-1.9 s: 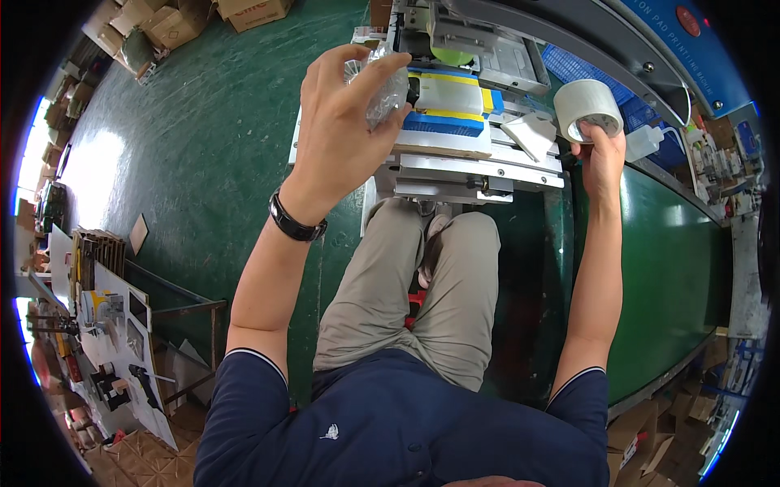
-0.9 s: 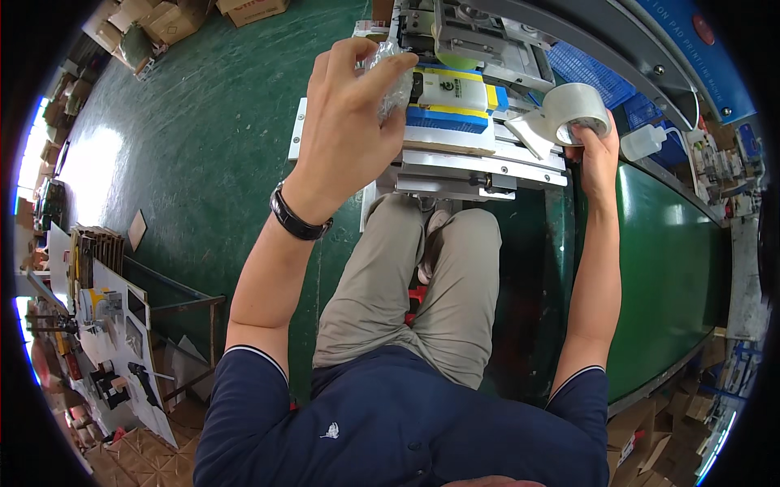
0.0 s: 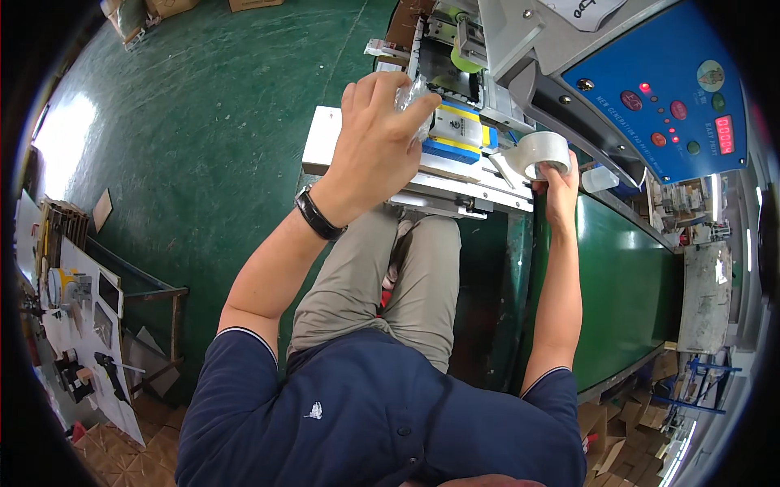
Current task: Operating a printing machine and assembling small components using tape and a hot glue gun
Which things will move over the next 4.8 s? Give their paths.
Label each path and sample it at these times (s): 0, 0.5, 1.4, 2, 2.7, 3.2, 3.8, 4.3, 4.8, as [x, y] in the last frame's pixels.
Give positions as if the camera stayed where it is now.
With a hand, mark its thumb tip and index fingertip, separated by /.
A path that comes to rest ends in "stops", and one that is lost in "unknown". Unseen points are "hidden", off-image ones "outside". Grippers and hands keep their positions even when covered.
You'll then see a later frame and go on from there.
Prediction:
roll of clear tape: [544, 156] [415, 282] [388, 308] [388, 308] [388, 308] [391, 301] [491, 281] [524, 271] [559, 224]
crumpled wad of clear tape: [414, 106] [299, 279] [317, 276] [317, 276] [317, 276] [296, 267] [410, 246] [444, 281] [368, 194]
white mini fan on a blue and yellow jig: [439, 124] [439, 124] [422, 123] stops
left hand: [403, 135]/[438, 102] [303, 290]/[306, 260] [392, 168]/[358, 94] [388, 165]/[357, 88] [294, 208]/[281, 192] [304, 271]/[303, 263] [382, 210]/[372, 201] [420, 238]/[460, 257] [369, 176]/[370, 157]
right hand: [546, 170]/[551, 149] [434, 301]/[437, 273] [460, 179]/[483, 130] [458, 182]/[484, 131] [429, 275]/[442, 230] [408, 320]/[405, 293] [483, 301]/[499, 264] [526, 291]/[534, 248] [577, 233]/[586, 203]

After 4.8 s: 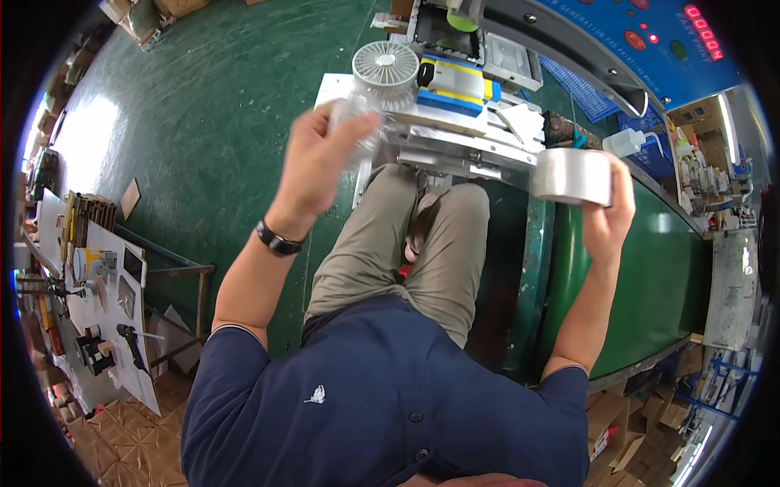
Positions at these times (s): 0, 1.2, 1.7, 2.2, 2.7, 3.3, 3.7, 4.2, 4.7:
roll of clear tape: [573, 177] [560, 105] [557, 105] [550, 106] [553, 105] [532, 180] [439, 235] [429, 245] [422, 249]
crumpled wad of clear tape: [355, 127] [389, 35] [392, 37] [391, 38] [392, 34] [294, 165] [300, 235] [320, 230] [347, 229]
left hand: [372, 127]/[375, 113] [390, 50]/[372, 31] [391, 52]/[372, 32] [390, 53]/[372, 34] [390, 52]/[372, 34] [309, 168]/[295, 159] [325, 231]/[318, 230] [342, 238]/[329, 232] [363, 244]/[349, 225]
right hand: [596, 191]/[604, 160] [567, 113]/[566, 95] [564, 116]/[562, 97] [558, 120]/[557, 99] [561, 120]/[560, 98] [537, 203]/[545, 166] [459, 254]/[459, 224] [449, 265]/[451, 234] [448, 267]/[447, 236]

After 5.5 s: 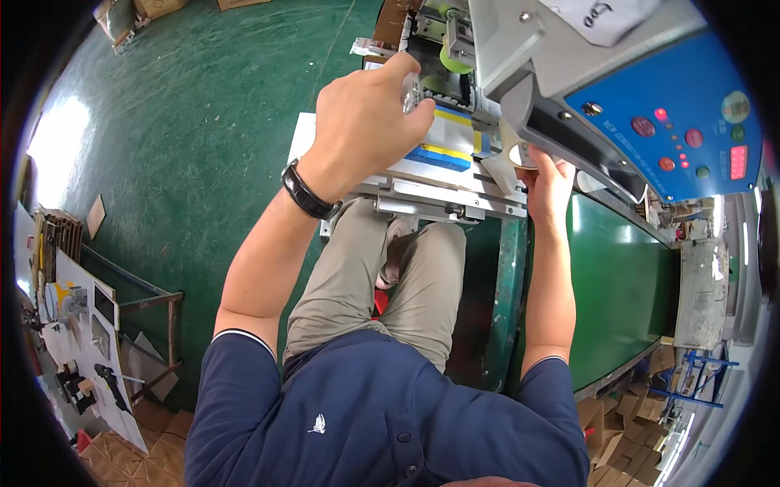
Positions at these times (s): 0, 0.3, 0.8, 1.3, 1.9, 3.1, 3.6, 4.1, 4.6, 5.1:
left hand: [423, 105]/[410, 78] [420, 107]/[402, 89] [418, 108]/[407, 80] [416, 108]/[407, 83] [415, 108]/[400, 95] [417, 110]/[404, 89] stops
right hand: [535, 151]/[536, 140] [532, 154]/[531, 147] [540, 160]/[550, 144] [530, 159]/[536, 143] stops

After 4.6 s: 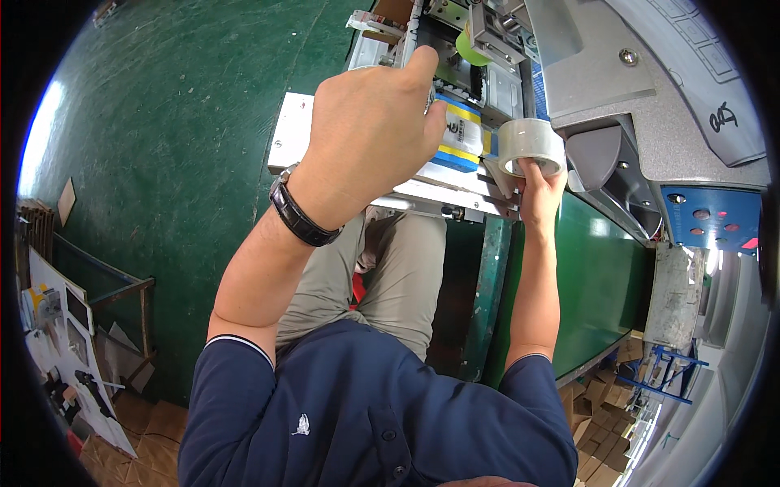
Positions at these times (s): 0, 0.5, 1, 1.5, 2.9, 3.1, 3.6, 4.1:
roll of clear tape: [530, 147] [531, 147] [473, 248] [363, 311] stops
crumpled wad of clear tape: hidden hidden [314, 223] [290, 284] stops
white mini fan on a blue and yellow jig: [453, 131] [453, 131] [453, 131] [453, 131] [412, 118] [412, 118] [411, 116] [421, 131]
left hand: [428, 100]/[416, 74] [429, 99]/[418, 74] [329, 233]/[320, 191] [312, 215]/[279, 160] [370, 166]/[337, 79] [370, 167]/[337, 80] [371, 167]/[336, 78] [283, 208]/[258, 182]
right hand: [524, 162]/[533, 144] [527, 158]/[540, 140] [470, 258]/[484, 232] [446, 241]/[472, 206] [454, 183]/[486, 130] [452, 184]/[485, 131] [451, 184]/[486, 130] [459, 231]/[480, 208]

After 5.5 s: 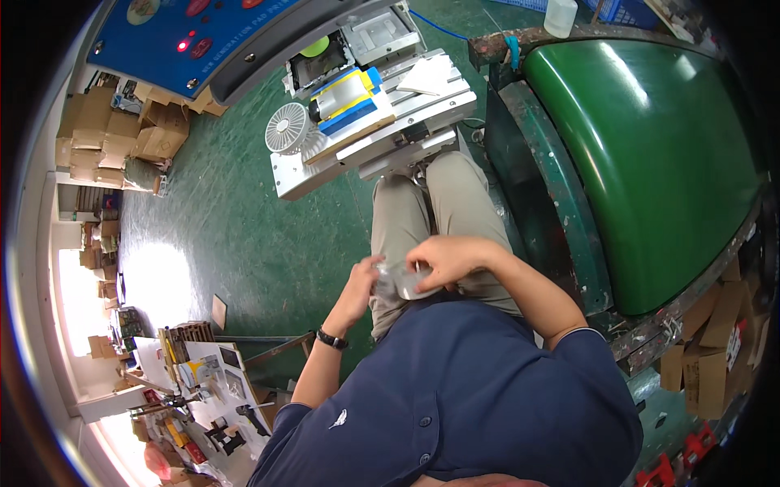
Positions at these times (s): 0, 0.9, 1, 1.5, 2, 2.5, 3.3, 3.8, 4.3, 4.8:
roll of clear tape: [412, 280] [368, 286] [339, 284] [239, 373] [232, 382] stops
crumpled wad of clear tape: [384, 281] [299, 348] [291, 354] [261, 377] hidden hidden [245, 377] hidden hidden hidden
black hot glue gun: [250, 416] [250, 416] [250, 416] [250, 416] [250, 416] [250, 416] [252, 410] [244, 425] [381, 250] [435, 107]
left hand: [375, 271]/[378, 255] [374, 303]/[362, 286] [353, 307]/[343, 296] [255, 373]/[254, 377] [231, 375]/[226, 388] [258, 325]/[244, 326] [266, 419]/[262, 424] [277, 421]/[269, 430] [370, 308]/[350, 296] [353, 112]/[337, 82]
right hand: [422, 286]/[415, 273] [387, 287]/[363, 290] [375, 286]/[348, 288] [400, 296]/[380, 298] [402, 271]/[386, 269] [424, 213]/[412, 214] [371, 301]/[359, 304] [362, 338]/[341, 337] [375, 261]/[357, 247] [426, 112]/[415, 115]

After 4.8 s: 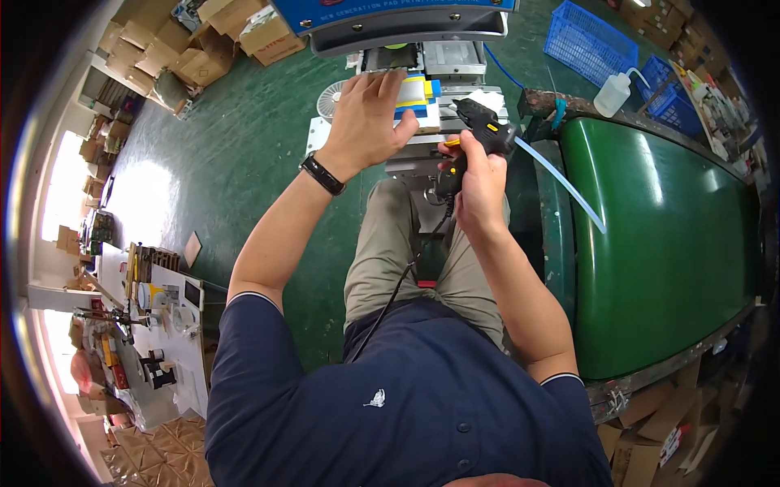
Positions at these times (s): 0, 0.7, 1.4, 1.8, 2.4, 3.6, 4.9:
black hot glue gun: [477, 134] [473, 124] [479, 135] [478, 142] [454, 166] [478, 97] [481, 109]
left hand: [406, 110]/[404, 79] [401, 117]/[400, 92] [396, 114]/[398, 92] [394, 113]/[397, 92] [393, 94]/[403, 70] [370, 107]/[389, 88] [374, 108]/[392, 89]
right hand: [469, 135]/[457, 134] [463, 130]/[451, 146] [466, 147]/[456, 166] [463, 156]/[455, 174] [443, 177]/[435, 185] [455, 102]/[442, 118] [461, 116]/[449, 137]

